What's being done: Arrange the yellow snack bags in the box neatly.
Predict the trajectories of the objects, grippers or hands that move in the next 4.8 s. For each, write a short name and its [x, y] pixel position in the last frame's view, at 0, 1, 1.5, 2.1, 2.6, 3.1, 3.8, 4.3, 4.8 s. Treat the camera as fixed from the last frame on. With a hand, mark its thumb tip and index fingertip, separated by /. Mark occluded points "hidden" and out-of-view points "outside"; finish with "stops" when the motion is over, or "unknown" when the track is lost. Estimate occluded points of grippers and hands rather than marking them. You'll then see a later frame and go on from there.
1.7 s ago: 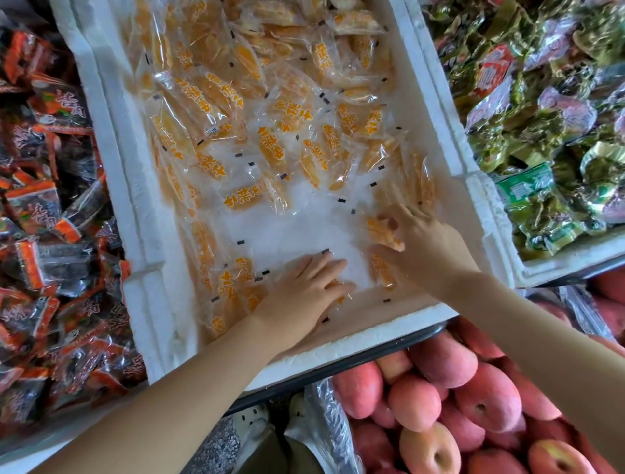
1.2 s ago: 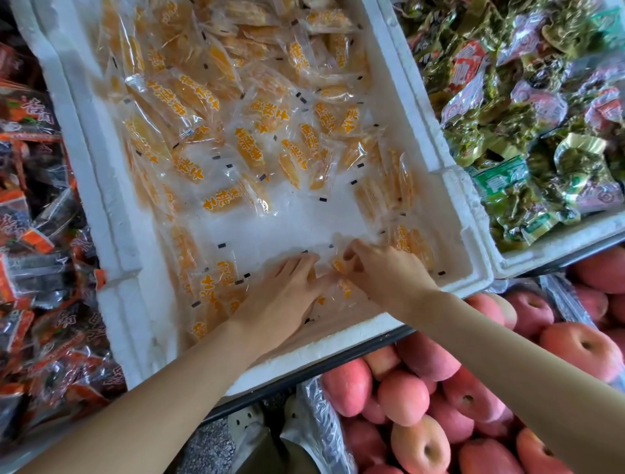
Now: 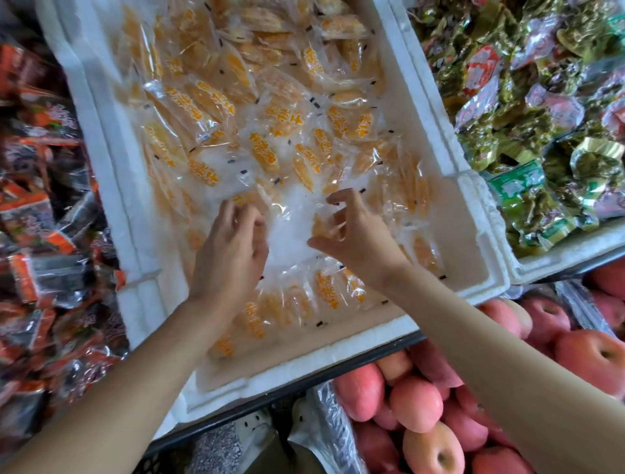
yellow snack bag: [264, 153] [264, 153] [264, 153] [264, 153] [258, 166] [258, 171] [262, 174] stops
yellow snack bag: [303, 173] [303, 173] [303, 173] [303, 173] [294, 164] [294, 237] stops
yellow snack bag: hidden hidden hidden hidden hidden hidden [329, 211] [314, 219] hidden
left hand: [258, 245]/[258, 227] [259, 264]/[247, 221] [274, 330]/[256, 291] [264, 238]/[265, 212] [262, 205]/[259, 173] [271, 188]/[256, 175] [301, 230]/[303, 204] [291, 262]/[298, 237] [378, 206]/[376, 173]
right hand: [308, 240]/[325, 200] [261, 238]/[268, 214] [285, 299]/[270, 265] [317, 216]/[308, 184] [308, 168]/[312, 150] [311, 239]/[314, 238] [338, 215]/[340, 204] [338, 220]/[345, 205] [416, 185]/[419, 179]

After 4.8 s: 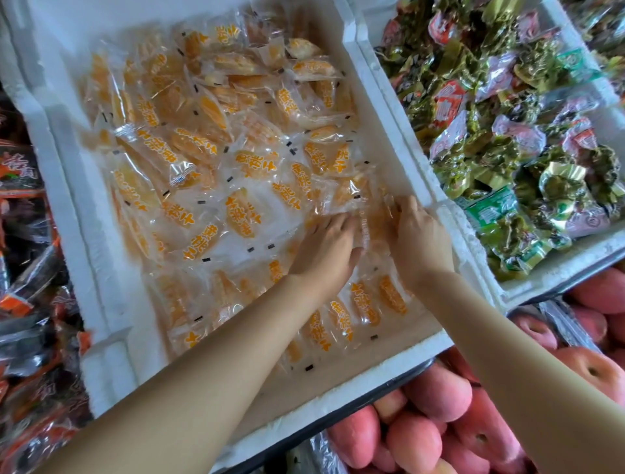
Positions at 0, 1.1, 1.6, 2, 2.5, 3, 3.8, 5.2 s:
yellow snack bag: hidden [283, 242] [286, 240] [285, 246] [288, 248] [300, 248] [317, 246] [303, 253]
left hand: [361, 239]/[357, 206] [293, 254]/[284, 234] [294, 252]/[279, 232] [290, 257]/[279, 233] [301, 255]/[288, 234] [311, 251]/[300, 236] [332, 255]/[323, 248] [331, 251]/[323, 252]
right hand: [397, 216]/[400, 210] [352, 250]/[352, 232] [338, 238]/[342, 216] [355, 265]/[339, 251] [357, 237]/[354, 202] [382, 217]/[393, 198] [396, 240]/[386, 210] [324, 273]/[327, 251]

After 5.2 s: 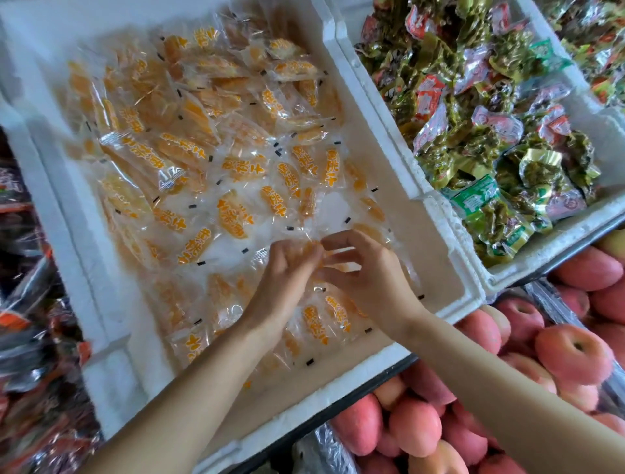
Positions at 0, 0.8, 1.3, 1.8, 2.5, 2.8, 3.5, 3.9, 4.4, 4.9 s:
yellow snack bag: [296, 251] [264, 246] [272, 251] [266, 255] [264, 262] [257, 289] [69, 389] [98, 414] [94, 417] [90, 425]
yellow snack bag: [314, 251] [277, 245] [285, 251] [278, 256] [279, 262] [275, 304] [160, 381] [146, 405] [147, 440] [184, 415]
left hand: [324, 247]/[315, 249] [301, 249]/[277, 228] [311, 257]/[284, 234] [306, 259]/[278, 238] [302, 264]/[279, 246] [278, 280]/[285, 287] [74, 367]/[85, 346] [106, 390]/[100, 378] [102, 390]/[90, 384] [91, 402]/[91, 385]
right hand: [317, 269]/[320, 247] [352, 247]/[357, 229] [380, 244]/[357, 216] [351, 244]/[361, 225] [340, 231]/[343, 220] [285, 288]/[295, 248] [190, 377]/[187, 354] [195, 355]/[192, 356] [176, 349]/[171, 317] [182, 375]/[183, 365]

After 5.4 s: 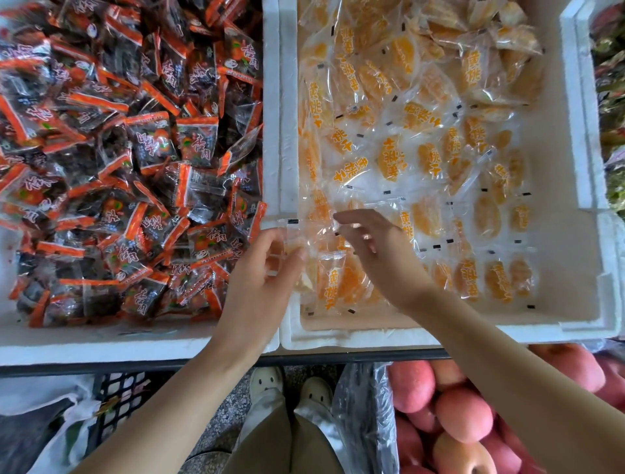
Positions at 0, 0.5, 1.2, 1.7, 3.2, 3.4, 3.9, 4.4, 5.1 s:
yellow snack bag: [296, 259] [379, 272] hidden hidden hidden hidden hidden hidden hidden
left hand: [307, 245]/[309, 239] [377, 276]/[390, 241] [343, 294]/[331, 267] [353, 173]/[365, 145] [371, 220]/[353, 202] [376, 225]/[364, 195] [360, 225]/[376, 198] [365, 180]/[368, 156] [328, 172]/[342, 142]
right hand: [341, 227]/[331, 217] [410, 252]/[418, 248] [380, 270]/[370, 248] [385, 169]/[396, 141] [395, 232]/[403, 207] [394, 230]/[402, 199] [394, 230]/[390, 193] [387, 169]/[384, 142] [344, 131]/[354, 117]

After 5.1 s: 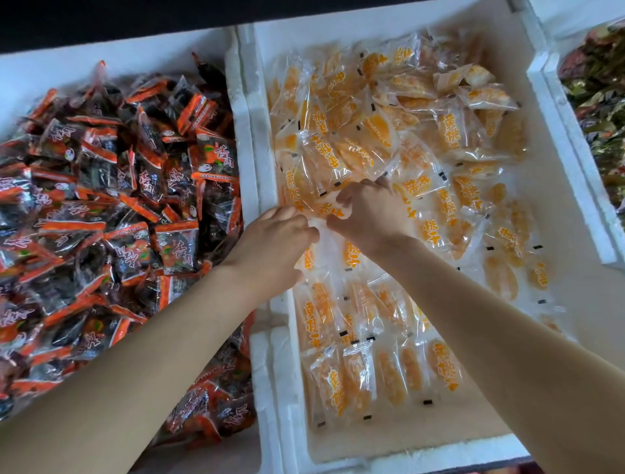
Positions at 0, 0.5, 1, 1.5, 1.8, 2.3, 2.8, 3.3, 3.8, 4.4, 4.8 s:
yellow snack bag: [351, 253] [351, 253] [322, 255] [325, 244] [357, 247] stops
yellow snack bag: hidden [307, 198] [259, 225] [260, 240] [277, 247] [322, 248] [305, 249] stops
left hand: [319, 258]/[328, 224] [311, 186]/[299, 206] [240, 206]/[249, 223] [237, 222]/[244, 243] [256, 225]/[262, 247] [312, 224]/[314, 247] [402, 291]/[386, 293] [405, 386]/[403, 330] [400, 375]/[402, 331] [452, 275]/[453, 230] [448, 277]/[451, 237]
right hand: [329, 212]/[338, 194] [378, 211]/[379, 193] [350, 258]/[348, 247] [338, 259]/[336, 233] [338, 261]/[330, 230] [406, 233]/[397, 209] [437, 289]/[442, 253] [422, 360]/[407, 321] [434, 355]/[423, 310] [448, 241]/[460, 199] [470, 213]/[475, 201]

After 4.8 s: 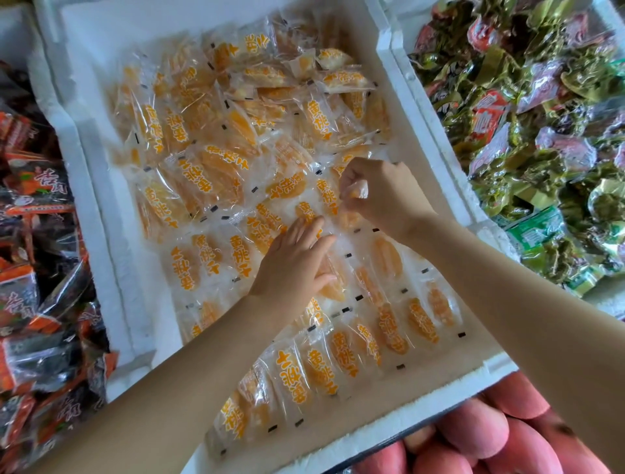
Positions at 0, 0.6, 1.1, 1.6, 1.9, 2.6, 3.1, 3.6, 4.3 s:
yellow snack bag: hidden hidden hidden hidden [298, 144] [296, 216] [294, 282] [232, 264] [229, 269]
yellow snack bag: hidden hidden hidden [225, 183] [224, 187] [259, 225] [268, 287] [203, 272] [197, 277]
left hand: [336, 266]/[335, 226] [341, 331]/[328, 289] [295, 289]/[293, 263] [232, 218]/[227, 174] [217, 199]/[226, 174] [275, 234]/[276, 232] [278, 267]/[290, 264] [242, 270]/[219, 250] [237, 281]/[213, 252]
right hand: [342, 200]/[344, 188] [349, 306]/[343, 308] [323, 274]/[321, 257] [280, 168]/[280, 136] [293, 139]/[296, 121] [294, 216]/[288, 221] [292, 265]/[288, 270] [295, 217]/[274, 188] [319, 240]/[339, 196]

